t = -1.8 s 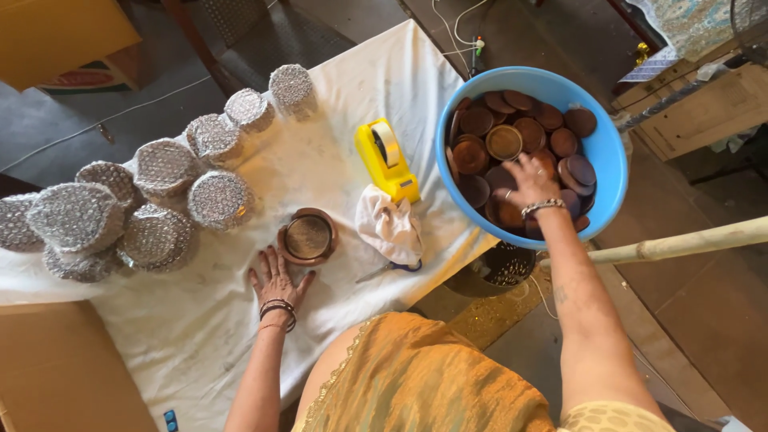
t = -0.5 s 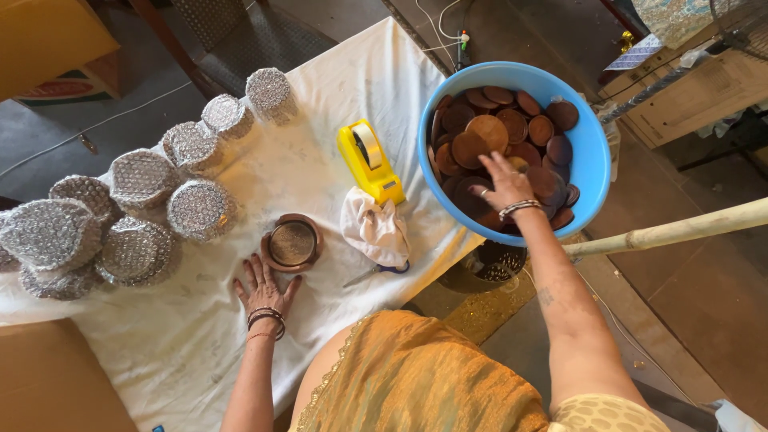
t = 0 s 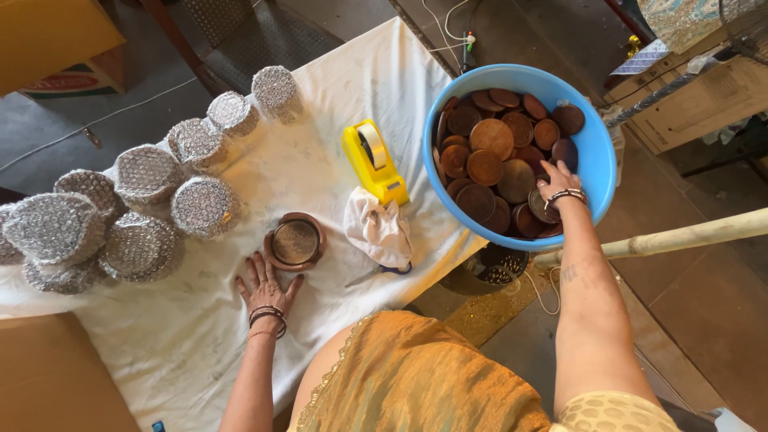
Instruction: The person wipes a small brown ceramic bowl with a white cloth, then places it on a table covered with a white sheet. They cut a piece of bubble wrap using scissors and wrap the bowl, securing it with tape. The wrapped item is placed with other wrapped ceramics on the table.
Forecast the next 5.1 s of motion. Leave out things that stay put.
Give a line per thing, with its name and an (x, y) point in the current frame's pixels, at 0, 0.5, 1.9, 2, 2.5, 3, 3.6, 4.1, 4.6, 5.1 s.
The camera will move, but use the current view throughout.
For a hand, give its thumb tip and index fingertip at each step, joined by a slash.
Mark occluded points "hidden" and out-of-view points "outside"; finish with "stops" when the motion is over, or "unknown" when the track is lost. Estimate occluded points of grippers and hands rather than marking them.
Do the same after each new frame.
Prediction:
plain dark wooden coaster: hidden hidden (553, 158) (552, 149) (380, 231) (300, 236) (300, 236) (300, 236) (300, 236) hidden
carved brown wooden coaster: hidden hidden hidden hidden hidden hidden hidden (491, 130) (452, 136) (295, 233)
right hand: (538, 181)/(547, 159) (533, 188)/(549, 176) (578, 143)/(581, 147) (582, 134)/(582, 141) (381, 225)/(382, 215) (344, 245)/(345, 239) (513, 170)/(525, 150) (480, 148)/(513, 115) (462, 141)/(472, 134) (323, 241)/(317, 233)

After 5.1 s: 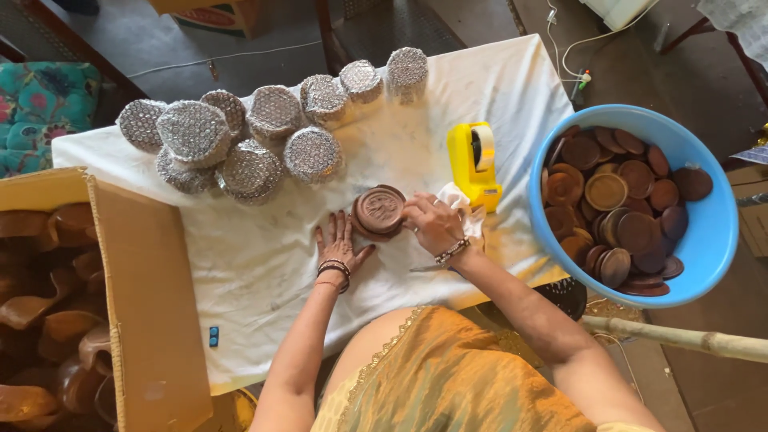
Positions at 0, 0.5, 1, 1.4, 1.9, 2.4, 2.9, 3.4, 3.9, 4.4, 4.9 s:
left hand: (373, 247)/(347, 213) (355, 241)/(342, 209) (408, 224)/(396, 191) (388, 231)/(366, 197) (359, 274)/(337, 251) (361, 277)/(338, 255) (364, 278)/(346, 257) (188, 405)/(169, 407) outside outside outside
right hand: (406, 225)/(403, 215) (453, 255)/(452, 238) (449, 261)/(454, 242) (454, 260)/(456, 241) (451, 257)/(457, 243) (456, 262)/(456, 245) (459, 261)/(462, 243) (461, 244)/(467, 230) (457, 231)/(464, 216) (460, 221)/(467, 208) (430, 228)/(444, 215)

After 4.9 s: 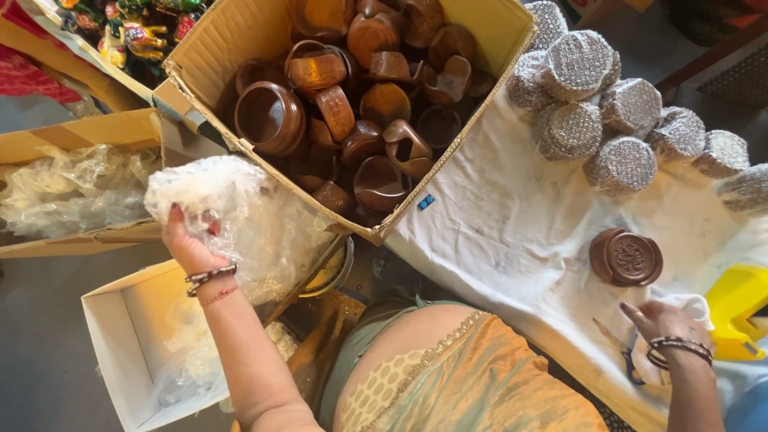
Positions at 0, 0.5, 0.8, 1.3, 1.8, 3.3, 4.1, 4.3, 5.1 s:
clear bubble wrap sheet: (214, 198) (462, 232) (420, 228) (480, 238) (486, 246) (560, 273) (588, 250) (558, 264) (524, 296)
left hand: (175, 204)/(179, 194) (439, 288)/(446, 269) (408, 283)/(410, 266) (296, 197)/(294, 193) (318, 246)/(274, 233) (518, 237)/(520, 237) (606, 270)/(628, 259) (586, 313)/(609, 307) (508, 267)/(508, 238)
right hand: (622, 308)/(637, 312) (466, 289)/(475, 247) (507, 266)/(483, 263) (528, 251)/(532, 231) (522, 258)/(521, 242) (613, 319)/(625, 303) (648, 320)/(650, 305) (636, 329)/(673, 315) (557, 346)/(557, 314)

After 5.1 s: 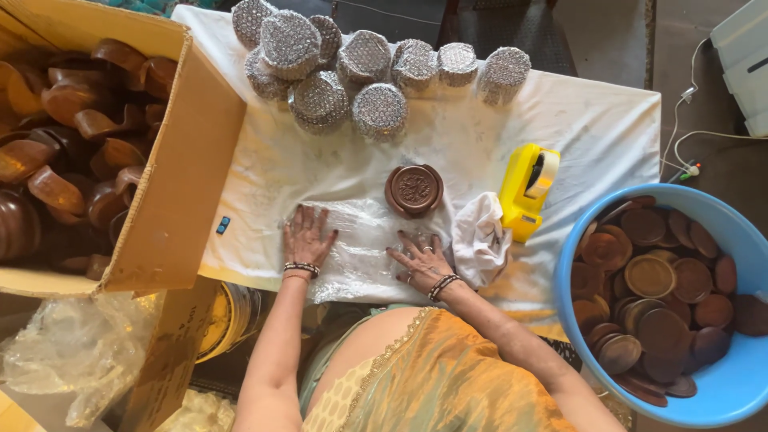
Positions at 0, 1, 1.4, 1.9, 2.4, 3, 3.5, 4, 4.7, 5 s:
clear bubble wrap sheet: (356, 250) (328, 214) (321, 218) (310, 208) (309, 188) (255, 182) (264, 184) (296, 192) (293, 190) (293, 197)
blue-handled scissors: (429, 262) (429, 262) (429, 262) (429, 262) (429, 262) (429, 262) (429, 262) (429, 262) (442, 265) (418, 273)
crumpled white cloth: (480, 239) (480, 239) (480, 239) (480, 239) (480, 239) (468, 230) stops
left hand: (337, 231)/(326, 207) (370, 218)/(369, 216) (352, 203)/(348, 197) (355, 194)/(348, 194) (354, 211)/(350, 198) (317, 187)/(311, 186) (330, 182)/(331, 178) (335, 190)/(340, 191) stops
right hand: (398, 277)/(388, 250) (374, 224)/(378, 199) (378, 218)/(375, 208) (389, 227)/(377, 210) (398, 212)/(398, 203) (460, 284)/(456, 267) (464, 281)/(464, 260) (464, 273)/(470, 253) (469, 285)/(472, 262) (435, 295)/(434, 283)

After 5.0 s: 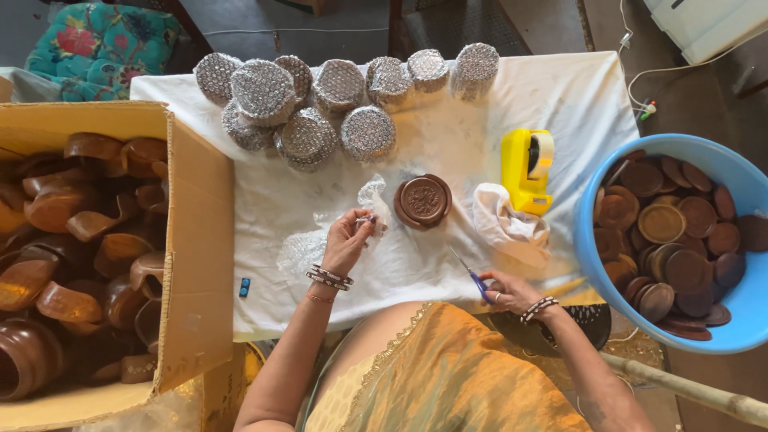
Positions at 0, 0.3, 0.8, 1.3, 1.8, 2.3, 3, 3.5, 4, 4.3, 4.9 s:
clear bubble wrap sheet: (329, 238) (328, 234) (331, 236) (328, 233) (329, 233) (339, 237) (344, 238) (336, 242) (329, 243) (348, 238) (343, 230)
blue-handled scissors: (474, 277) (442, 274) (414, 261) (414, 257) (421, 258) (422, 260) (424, 262) (437, 258) (456, 256) (453, 256) (446, 255)
left hand: (371, 221)/(375, 216) (378, 221)/(380, 216) (378, 223)/(380, 218) (380, 223)/(380, 224) (378, 226)/(381, 218) (383, 232)/(390, 217) (387, 239)/(396, 220) (379, 234)/(384, 207) (381, 240)/(382, 199) (404, 262)/(420, 233) (403, 234)/(410, 223)
right hand: (486, 293)/(478, 281) (452, 286)/(435, 269) (430, 281)/(415, 272) (426, 276)/(414, 266) (436, 278)/(423, 268) (437, 277)/(422, 273) (438, 281)/(422, 274) (447, 279)/(434, 263) (467, 254)/(469, 245) (432, 240)/(433, 200) (438, 219)/(437, 218)

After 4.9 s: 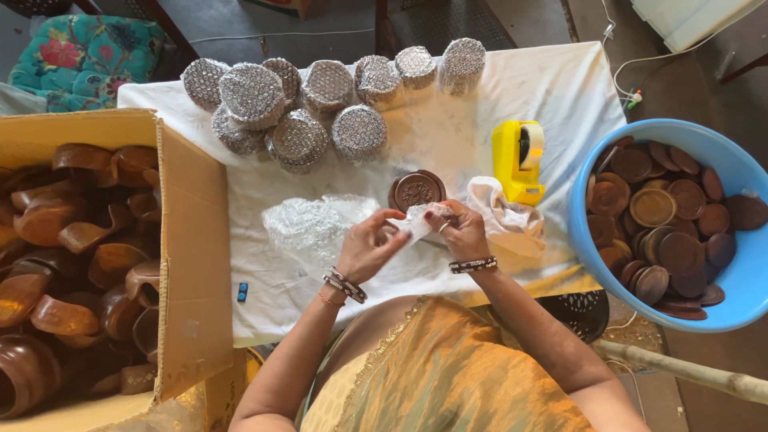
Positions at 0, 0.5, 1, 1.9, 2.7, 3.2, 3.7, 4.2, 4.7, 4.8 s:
clear bubble wrap sheet: (336, 228) (312, 228) (350, 199) (334, 224) (328, 214) (340, 236) (334, 234) (328, 232) (334, 238) (340, 234)
left hand: (397, 229)/(402, 218) (390, 216)/(390, 212) (395, 217)/(383, 201) (393, 203)/(380, 216) (410, 234)/(400, 224) (411, 251)/(382, 251) (409, 232)/(396, 221) (409, 233)/(403, 222) (403, 233)/(389, 229) (407, 239)/(394, 227)
right hand: (431, 213)/(430, 212) (438, 208)/(446, 199) (425, 226)/(421, 215) (408, 246)/(416, 217) (418, 231)/(425, 225) (436, 225)/(433, 226) (427, 235)/(432, 231) (418, 235)/(421, 226) (425, 237)/(428, 231) (427, 232)/(431, 227)

